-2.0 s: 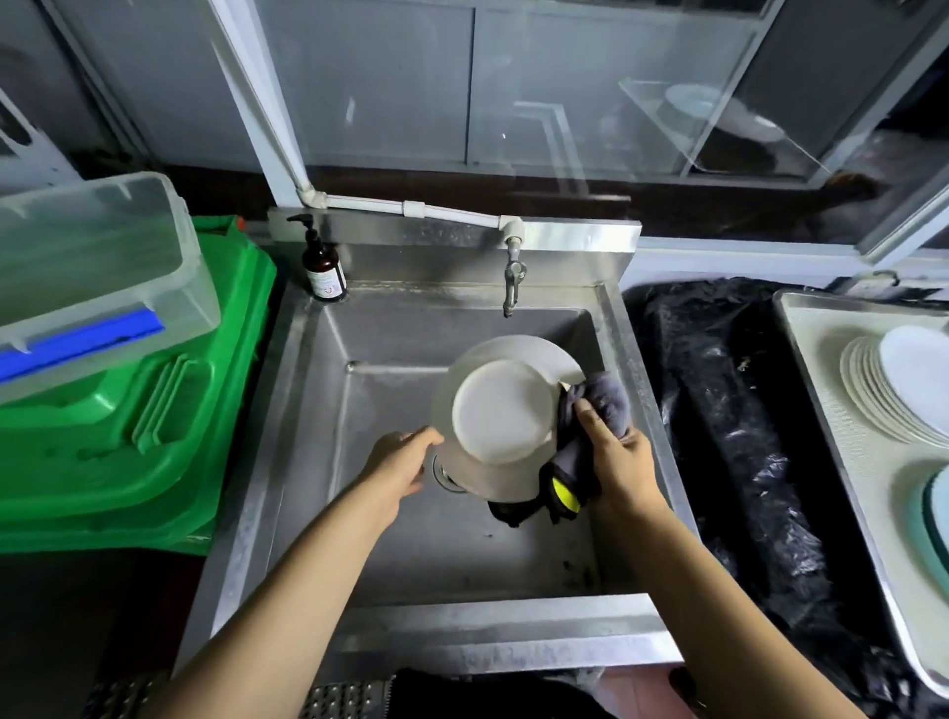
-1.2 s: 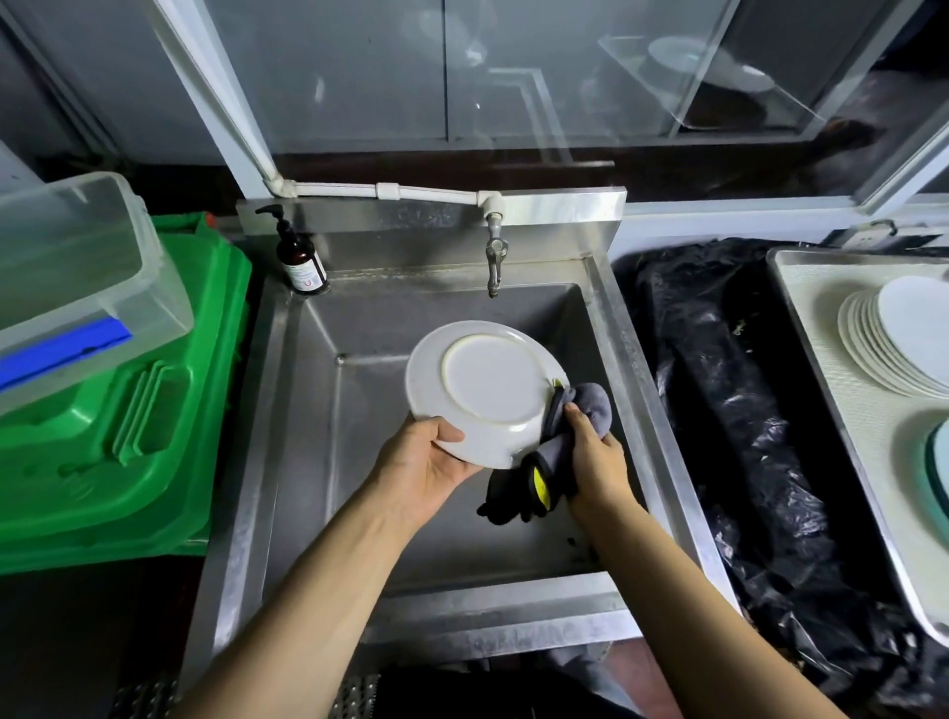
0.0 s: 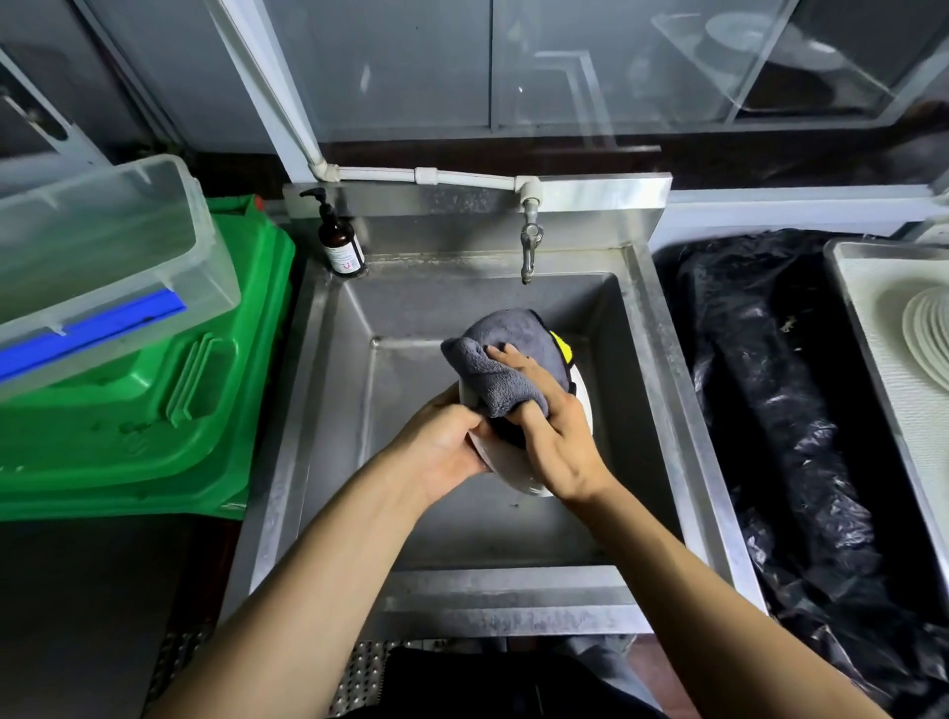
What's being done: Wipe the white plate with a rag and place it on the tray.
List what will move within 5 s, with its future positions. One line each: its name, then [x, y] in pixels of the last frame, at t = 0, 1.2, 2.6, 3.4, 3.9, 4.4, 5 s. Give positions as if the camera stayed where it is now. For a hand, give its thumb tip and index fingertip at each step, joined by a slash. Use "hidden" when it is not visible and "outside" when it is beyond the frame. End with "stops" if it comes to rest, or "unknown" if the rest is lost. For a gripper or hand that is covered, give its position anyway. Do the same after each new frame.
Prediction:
white plate: [519, 430] [512, 380] [540, 385] [508, 340] [536, 379] [578, 407] [583, 384]
gray rag with yellow patch: [509, 363] [553, 374] [581, 353] [543, 388] [609, 378] [702, 430] [737, 486]
left hand: [496, 416]/[518, 375] [494, 425]/[518, 382] [499, 431]/[524, 387] [481, 401]/[503, 358] [494, 426]/[512, 375] [530, 443]/[545, 389] [517, 403]/[529, 372]
right hand: [521, 397]/[497, 357] [547, 388]/[551, 342] [586, 334]/[568, 335] [557, 437]/[541, 388] [611, 377]/[597, 352] [682, 464]/[715, 436] [667, 419]/[670, 384]

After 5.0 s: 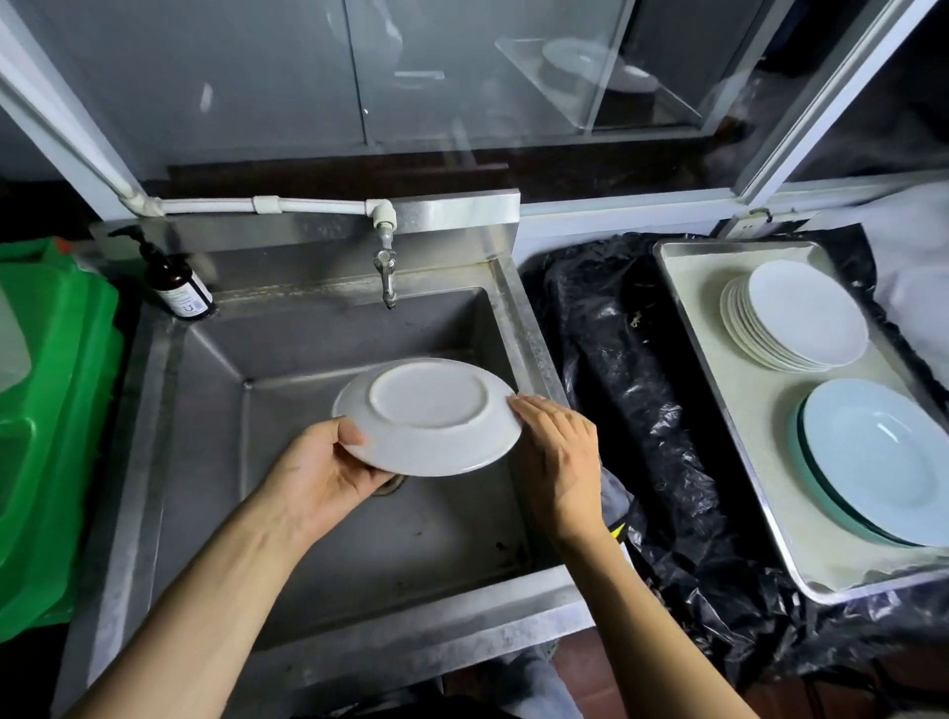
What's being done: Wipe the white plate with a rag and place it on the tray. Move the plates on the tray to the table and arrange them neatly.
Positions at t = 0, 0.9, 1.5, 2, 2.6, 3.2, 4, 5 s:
white plate: [427, 415] [667, 365] [814, 314] [806, 314] [807, 311] stops
stack of light blue plates: [875, 461] [875, 461] [875, 461] [875, 461] [875, 461] [875, 461] [874, 464] [857, 472]
left hand: [364, 444]/[382, 407] [583, 357]/[586, 337] [742, 321]/[740, 307] [743, 320]/[748, 304] [755, 312]/[769, 296] [802, 392]/[819, 378] [842, 470]/[814, 448] [849, 474]/[793, 467]
right hand: [523, 433]/[519, 398] [760, 396]/[740, 401] [899, 339]/[892, 318] [884, 336]/[870, 322] [880, 332]/[872, 322] [939, 396]/[926, 378] outside [922, 451]/[940, 451]

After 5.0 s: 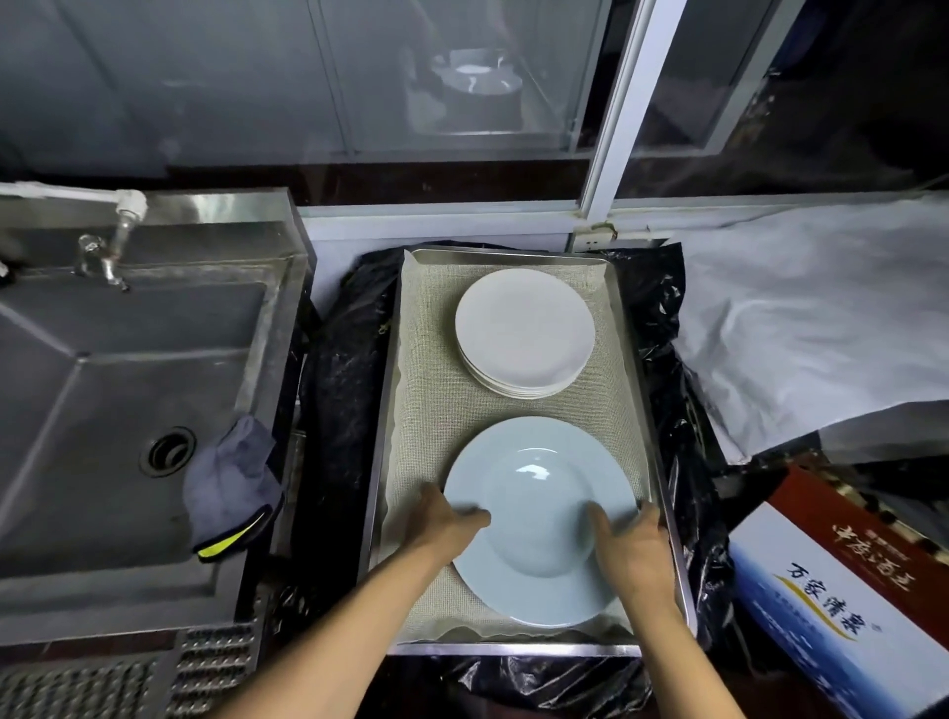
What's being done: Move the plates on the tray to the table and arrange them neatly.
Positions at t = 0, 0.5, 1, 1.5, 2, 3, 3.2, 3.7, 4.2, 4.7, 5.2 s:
stack of light blue plates: [540, 519] [516, 513] [297, 546] outside hidden hidden hidden hidden hidden hidden hidden
left hand: [487, 515]/[455, 501] [456, 499]/[418, 488] [181, 582]/[135, 591] outside unknown
right hand: [594, 503]/[643, 508] [564, 498]/[611, 499] [339, 499]/[400, 457] outside unknown

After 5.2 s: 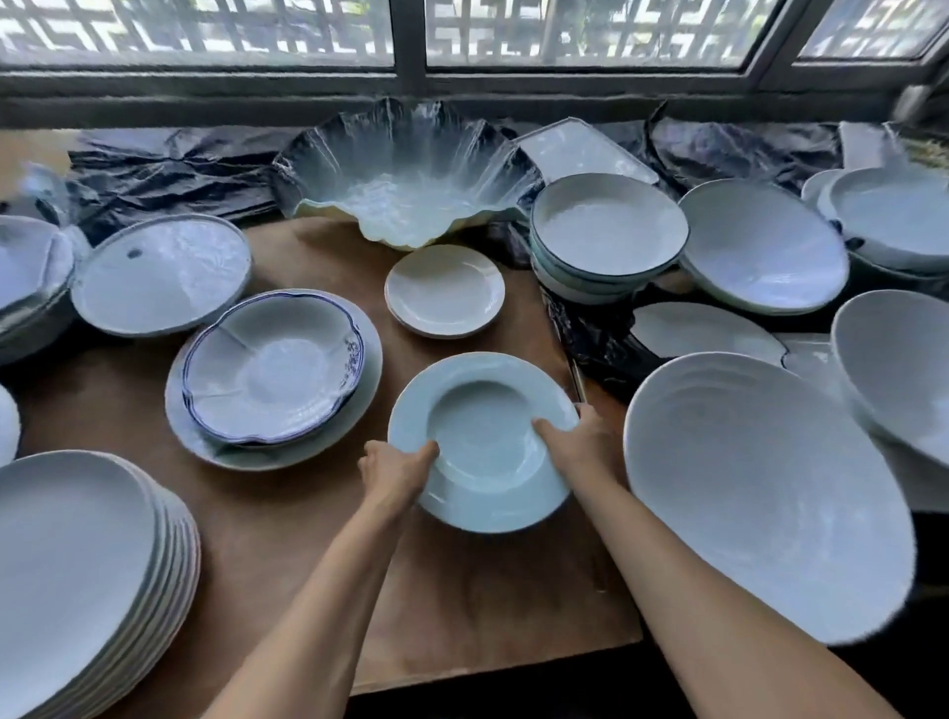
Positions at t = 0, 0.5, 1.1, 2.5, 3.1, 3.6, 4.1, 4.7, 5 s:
stack of light blue plates: [483, 440] [483, 414] [490, 411] hidden hidden hidden hidden hidden hidden
left hand: [434, 442]/[388, 449] [441, 420]/[399, 422] [470, 401]/[460, 378] unknown
right hand: [536, 415]/[565, 405] [531, 396]/[553, 395] [568, 390]/[577, 361] unknown

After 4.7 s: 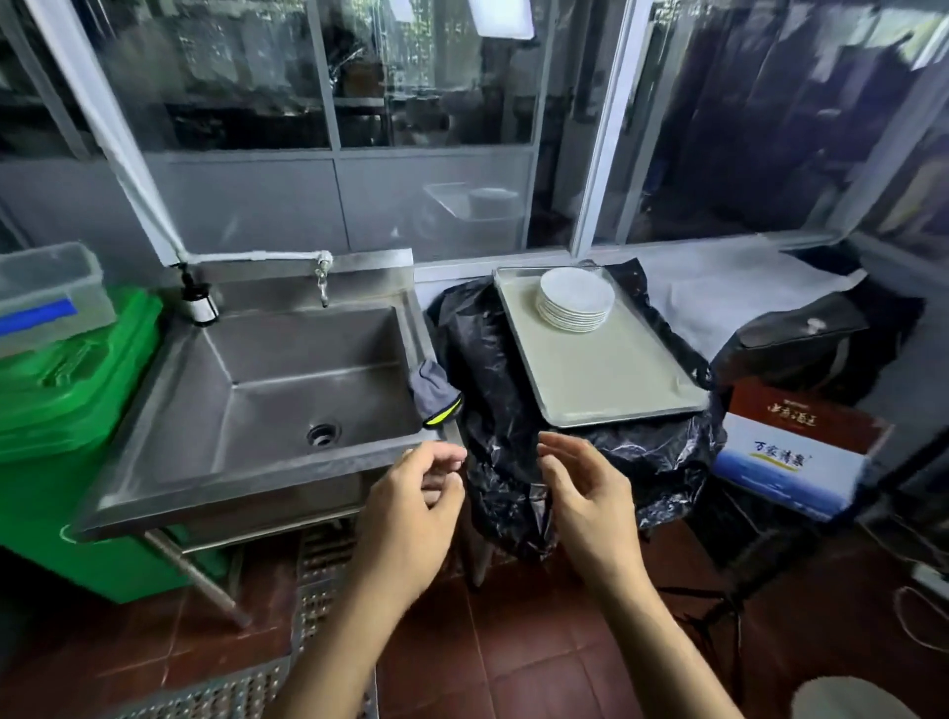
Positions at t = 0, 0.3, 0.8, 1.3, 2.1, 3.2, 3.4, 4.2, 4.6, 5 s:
white plate: [577, 289] [577, 289] [577, 289] [577, 289] [575, 299] [478, 296] [424, 317] outside hidden hidden
stack of white plates: [574, 299] [574, 299] [574, 299] [574, 299] [575, 301] [478, 298] [425, 320] outside hidden hidden
left hand: [454, 477]/[470, 459] [483, 377]/[497, 362] [528, 300]/[538, 292] [562, 279]/[555, 270] [561, 290]/[556, 293] [456, 286]/[445, 300] [399, 311]/[391, 323] outside unknown
right hand: [545, 461]/[537, 440] [556, 364]/[550, 348] [594, 291]/[589, 279] [616, 276]/[614, 268] [591, 287]/[600, 300] [490, 272]/[491, 282] [435, 284]/[436, 295] outside unknown

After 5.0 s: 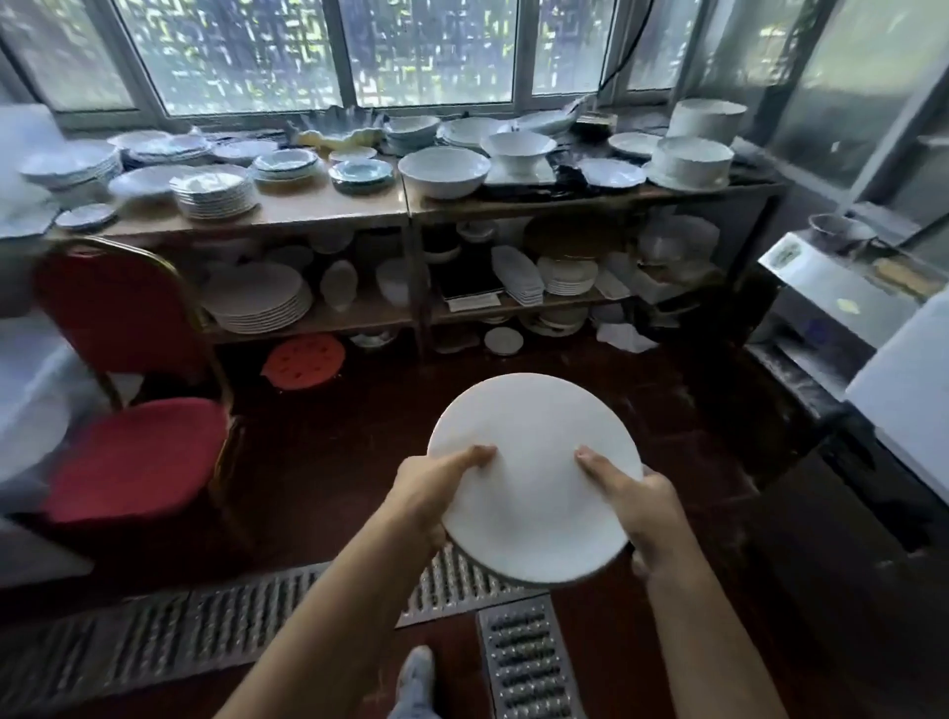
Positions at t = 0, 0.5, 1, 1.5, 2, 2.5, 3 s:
white plate: [534, 476] [359, 320] [318, 224] [294, 184] [286, 162] [299, 176] [298, 183]
stack of white plates: [534, 480] [360, 323] [319, 227] [295, 186] [287, 164] [299, 177] [299, 184]
left hand: [499, 452]/[480, 462] [327, 292]/[323, 318] [294, 215]/[292, 231] [273, 172]/[274, 184] [271, 155]/[271, 166] [287, 168]/[286, 182] [286, 180]/[285, 191]
right hand: [577, 451]/[585, 459] [383, 295]/[397, 308] [337, 209]/[345, 219] [310, 172]/[313, 179] [302, 156]/[308, 165] [312, 170]/[321, 183] [310, 176]/[322, 189]

